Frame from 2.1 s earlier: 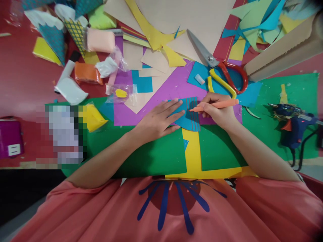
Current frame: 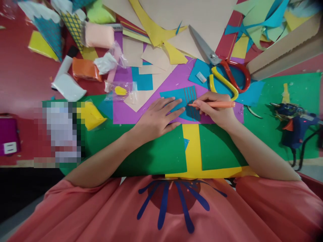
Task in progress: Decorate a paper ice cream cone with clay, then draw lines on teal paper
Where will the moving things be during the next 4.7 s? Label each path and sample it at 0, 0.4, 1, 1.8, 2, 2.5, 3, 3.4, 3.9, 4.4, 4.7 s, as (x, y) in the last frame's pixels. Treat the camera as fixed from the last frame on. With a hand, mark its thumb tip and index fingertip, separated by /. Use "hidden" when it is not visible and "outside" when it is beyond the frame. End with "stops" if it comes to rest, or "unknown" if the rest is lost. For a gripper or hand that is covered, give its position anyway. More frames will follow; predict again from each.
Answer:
orange marker pen: (213, 104) (214, 106) (214, 105) (214, 109) (214, 107) (214, 110) (214, 110) (221, 102) (217, 103) stops
teal quarter-circle paper with orange lines: (182, 103) (182, 103) (182, 102) (183, 103) (182, 103) (182, 103) (183, 103) (189, 117) (191, 120) stops
left hand: (178, 123)/(184, 110) (179, 124)/(184, 110) (179, 123)/(184, 110) (179, 123)/(184, 110) (179, 124)/(184, 110) (179, 124)/(184, 110) (178, 123)/(184, 110) (181, 131)/(188, 120) (182, 134)/(189, 122) stops
right hand: (194, 101)/(194, 107) (193, 104)/(197, 112) (194, 103)/(196, 111) (193, 109)/(197, 117) (193, 105)/(196, 113) (193, 112)/(197, 119) (193, 112)/(197, 120) (203, 96)/(200, 104) (197, 99)/(200, 107) stops

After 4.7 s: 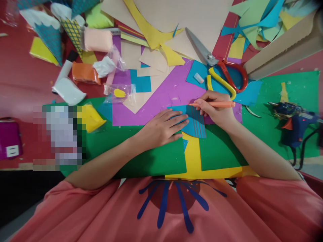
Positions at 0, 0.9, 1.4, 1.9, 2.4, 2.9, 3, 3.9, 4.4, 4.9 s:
teal quarter-circle paper with orange lines: (190, 120) (188, 113) (188, 113) (188, 113) (188, 113) (185, 107) (185, 107) (186, 107) (183, 102) (182, 103)
left hand: (181, 134)/(188, 122) (179, 130)/(186, 117) (179, 130)/(185, 117) (180, 131)/(186, 117) (179, 131)/(186, 117) (178, 127)/(185, 113) (178, 128)/(185, 114) (178, 128)/(185, 116) (178, 125)/(183, 110) (178, 126)/(184, 112)
right hand: (194, 100)/(197, 108) (196, 99)/(197, 108) (192, 102)/(194, 108) (192, 104)/(198, 112) (193, 104)/(197, 113) (195, 100)/(196, 109) (194, 102)/(195, 110) (192, 107)/(199, 116) (196, 100)/(197, 110) (192, 103)/(195, 111)

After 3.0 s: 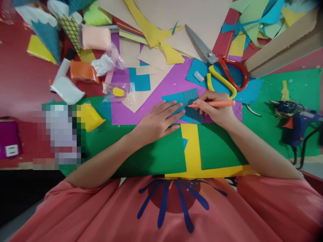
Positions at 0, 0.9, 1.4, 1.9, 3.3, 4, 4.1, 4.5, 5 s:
teal quarter-circle paper with orange lines: (185, 106) (185, 106) (182, 101) (182, 101) (182, 101) (182, 101) (182, 101) (191, 113) (193, 120)
left hand: (178, 127)/(185, 112) (178, 127)/(185, 115) (178, 124)/(183, 109) (178, 125)/(184, 111) (178, 125)/(184, 112) (178, 125)/(184, 112) (178, 125)/(184, 112) (180, 135)/(188, 125) (182, 138)/(188, 127)
right hand: (194, 100)/(195, 109) (192, 106)/(199, 115) (196, 99)/(197, 108) (192, 102)/(195, 110) (193, 108)/(199, 115) (192, 102)/(196, 111) (194, 99)/(195, 107) (203, 92)/(199, 99) (194, 98)/(197, 106)

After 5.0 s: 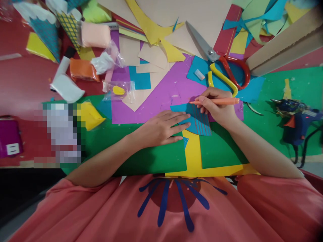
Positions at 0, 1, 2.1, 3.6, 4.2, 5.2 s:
teal quarter-circle paper with orange lines: (194, 118) (193, 118) (191, 109) (190, 105) (190, 105) (188, 100)
left hand: (182, 137)/(189, 126) (181, 137)/(189, 125) (180, 130)/(187, 116) (179, 127)/(186, 112) stops
right hand: (195, 96)/(198, 105) (196, 99)/(200, 108) (190, 100)/(194, 106) (192, 100)/(200, 107) (193, 103)/(204, 110) (192, 103)/(195, 109)

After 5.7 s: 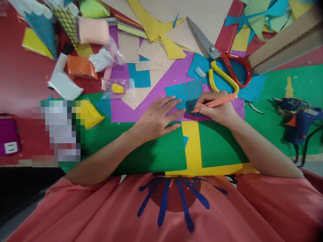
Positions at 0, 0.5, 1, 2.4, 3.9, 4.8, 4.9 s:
orange marker pen: (215, 104) (215, 104) (224, 97) (222, 103) (214, 103) stops
teal quarter-circle paper with orange lines: (188, 98) (188, 98) (187, 99) (182, 106) (186, 115) (186, 111) (184, 108)
right hand: (193, 106)/(198, 112) (191, 108)/(198, 113) (207, 88)/(197, 90) (207, 97)/(197, 93) (196, 101)/(200, 109) stops

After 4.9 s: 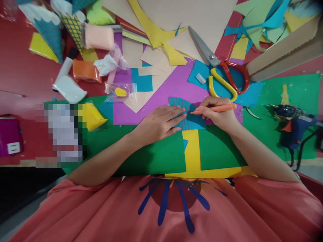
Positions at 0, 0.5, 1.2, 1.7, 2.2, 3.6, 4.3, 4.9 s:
orange marker pen: (214, 110) (212, 109) (213, 113) (213, 115) (213, 117) (212, 107) stops
right hand: (195, 106)/(200, 113) (195, 105)/(196, 111) (193, 111)/(200, 119) (192, 116)/(203, 122) (195, 118)/(206, 124) (194, 104)/(192, 105) (194, 104)/(192, 107) (195, 106)/(193, 110)

